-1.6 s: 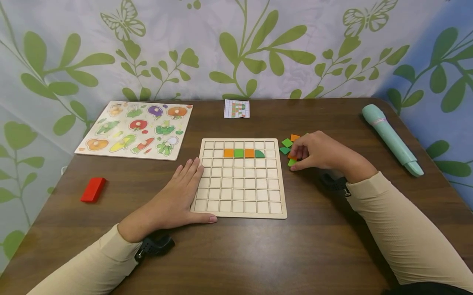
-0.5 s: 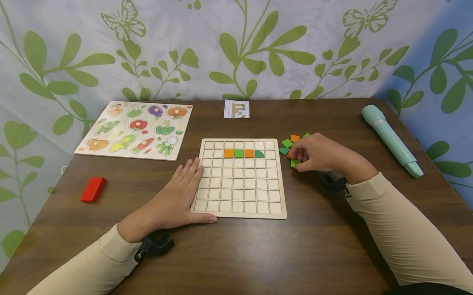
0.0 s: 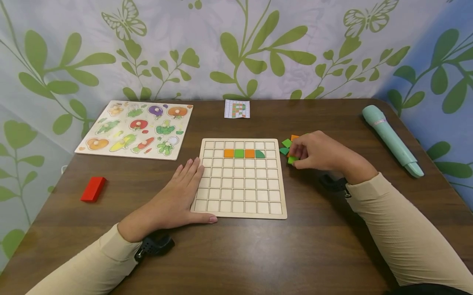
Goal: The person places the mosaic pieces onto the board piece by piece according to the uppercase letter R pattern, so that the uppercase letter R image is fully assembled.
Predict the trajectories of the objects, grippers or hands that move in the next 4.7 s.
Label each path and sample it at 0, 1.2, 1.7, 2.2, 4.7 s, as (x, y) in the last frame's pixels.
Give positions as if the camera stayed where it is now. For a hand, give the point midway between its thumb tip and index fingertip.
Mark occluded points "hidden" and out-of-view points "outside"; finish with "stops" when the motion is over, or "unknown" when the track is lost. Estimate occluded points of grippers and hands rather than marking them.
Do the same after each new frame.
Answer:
light green square tile: (292, 161) (266, 163) (261, 163) stops
right hand: (297, 161) (271, 165) (266, 167) (267, 167) (296, 143)

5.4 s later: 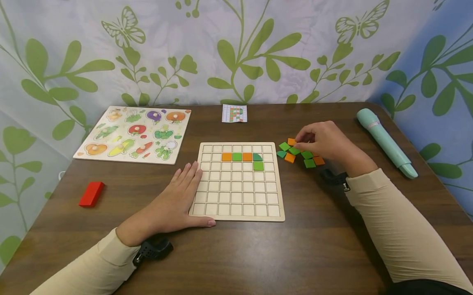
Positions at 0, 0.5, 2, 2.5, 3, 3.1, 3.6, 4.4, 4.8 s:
dark green quarter-circle tile: (282, 154) (282, 154) (280, 152) (272, 158) (261, 171) (261, 171) (258, 175) stops
right hand: (300, 145) (291, 152) (287, 152) (279, 158) (269, 170) (269, 170) stops

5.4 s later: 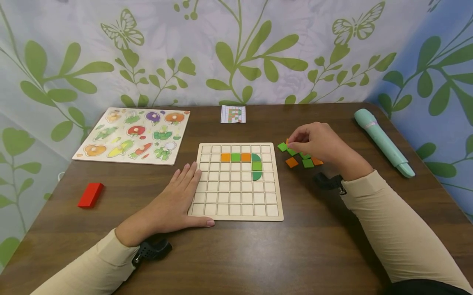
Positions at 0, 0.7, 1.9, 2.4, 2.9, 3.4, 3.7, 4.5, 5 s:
orange square tile: (292, 162) (292, 162) (290, 160) (290, 161) (288, 161) (286, 160) (284, 159) (261, 165) (251, 172)
right hand: (292, 147) (298, 150) (294, 164) (292, 164) (292, 163) (289, 161) (287, 161) (264, 169) (253, 177)

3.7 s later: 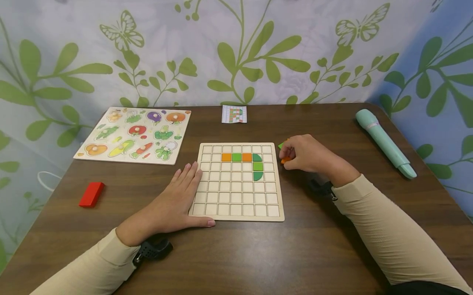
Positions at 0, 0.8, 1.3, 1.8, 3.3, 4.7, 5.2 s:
orange square tile: (285, 160) (262, 166) (252, 173) (248, 175) stops
right hand: (288, 162) (264, 171) (254, 178) (250, 180) (251, 179) (306, 140) (310, 139)

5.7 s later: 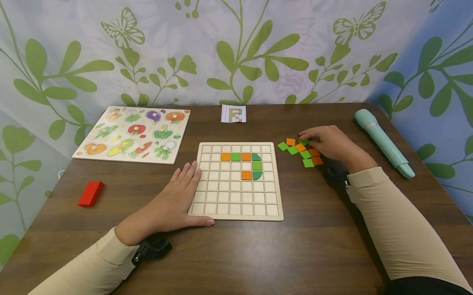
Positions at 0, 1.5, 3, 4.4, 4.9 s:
light green square tile: (304, 141) (297, 141) (246, 162) (234, 175) (234, 175)
right hand: (309, 141) (300, 142) (249, 167) (236, 180) (237, 179)

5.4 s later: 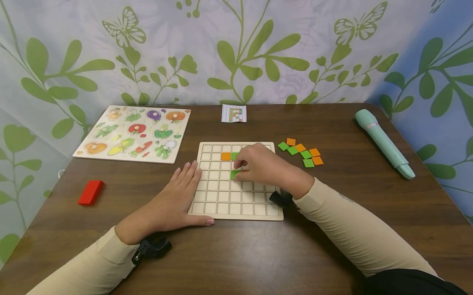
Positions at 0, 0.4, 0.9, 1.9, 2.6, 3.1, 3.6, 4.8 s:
right hand: (239, 176) (245, 168) (266, 157) (306, 144) (316, 143) (316, 148) (318, 150) (312, 154)

